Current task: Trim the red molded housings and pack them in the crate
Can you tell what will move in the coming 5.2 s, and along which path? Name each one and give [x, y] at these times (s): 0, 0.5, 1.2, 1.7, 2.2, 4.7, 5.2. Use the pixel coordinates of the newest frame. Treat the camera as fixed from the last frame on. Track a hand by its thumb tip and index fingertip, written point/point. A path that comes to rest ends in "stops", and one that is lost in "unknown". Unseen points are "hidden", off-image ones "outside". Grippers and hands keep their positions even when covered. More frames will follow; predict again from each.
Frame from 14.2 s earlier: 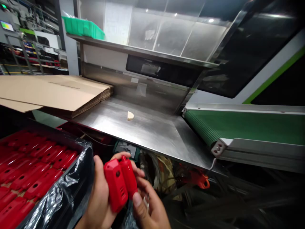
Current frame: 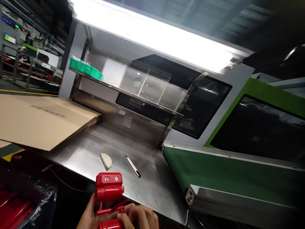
red molded housing: [109, 186] [106, 195] outside outside outside hidden hidden
red molded housing: [110, 225] [114, 228] outside outside [157, 193] stops
slim utility knife: [133, 166] [133, 166] [133, 166] [133, 166] [133, 166] [133, 166] [134, 160]
red plastic sprue runner: [112, 209] [109, 217] outside outside outside hidden hidden
left hand: [104, 188]/[119, 188] [66, 180]/[77, 177] [81, 213]/[98, 216] [84, 213]/outside [84, 220]/[96, 227] unknown

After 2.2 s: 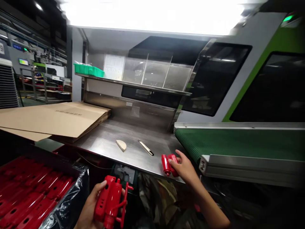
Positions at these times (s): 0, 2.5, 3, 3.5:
red molded housing: [109, 201] hidden hidden [115, 214]
slim utility knife: [146, 148] [146, 148] [145, 142] outside
right hand: [168, 157]/[173, 151] [201, 224]/[194, 213] [142, 140]/[144, 141] outside/[139, 228]

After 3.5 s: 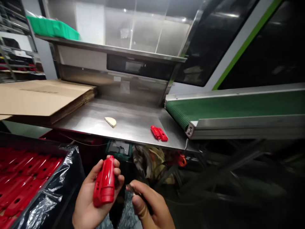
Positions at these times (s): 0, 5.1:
slim utility knife: [136, 193] [134, 121]
right hand: [133, 200]/[128, 190] [117, 117]/[120, 114]

